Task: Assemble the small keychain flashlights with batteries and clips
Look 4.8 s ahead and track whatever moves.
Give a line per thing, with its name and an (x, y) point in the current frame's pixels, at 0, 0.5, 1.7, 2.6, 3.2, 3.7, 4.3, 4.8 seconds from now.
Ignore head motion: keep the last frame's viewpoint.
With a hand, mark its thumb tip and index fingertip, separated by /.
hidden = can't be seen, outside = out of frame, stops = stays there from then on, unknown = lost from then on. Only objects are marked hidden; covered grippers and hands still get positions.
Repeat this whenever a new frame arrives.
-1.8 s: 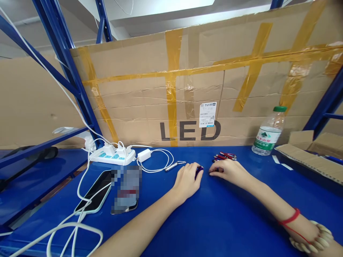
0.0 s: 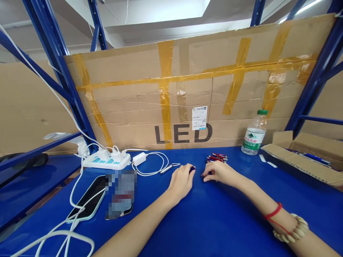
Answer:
blue keychain flashlight body: (192, 168) (192, 169) (196, 169) (195, 172) (195, 169) (195, 168) (196, 174) (194, 172)
left hand: (194, 170)/(195, 170) (194, 171)/(195, 170) (194, 171)/(200, 167) (195, 173)/(198, 170) (194, 171)/(200, 168) (193, 171)/(199, 169) (196, 177)/(200, 177) (195, 175)/(197, 176)
right hand: (201, 180)/(202, 179) (199, 178)/(201, 179) (199, 170)/(199, 170) (196, 172)/(201, 175) (196, 168)/(203, 175) (199, 170)/(198, 170) (198, 177)/(204, 178) (195, 173)/(203, 177)

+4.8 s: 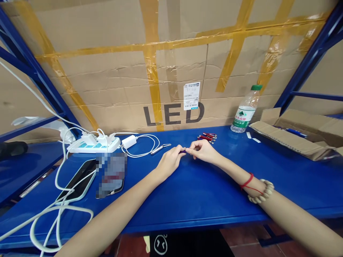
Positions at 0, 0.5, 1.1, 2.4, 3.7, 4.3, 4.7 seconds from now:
left hand: (184, 153)/(185, 154) (183, 151)/(188, 149) (179, 149)/(183, 151) (177, 146)/(180, 149) (185, 150)/(187, 151) (184, 150)/(186, 148) (183, 150)/(184, 150)
right hand: (183, 151)/(191, 154) (184, 148)/(190, 153) (183, 148)/(182, 146) (181, 144)/(180, 149) (189, 153)/(190, 151) (185, 151)/(187, 151) (183, 151)/(186, 150)

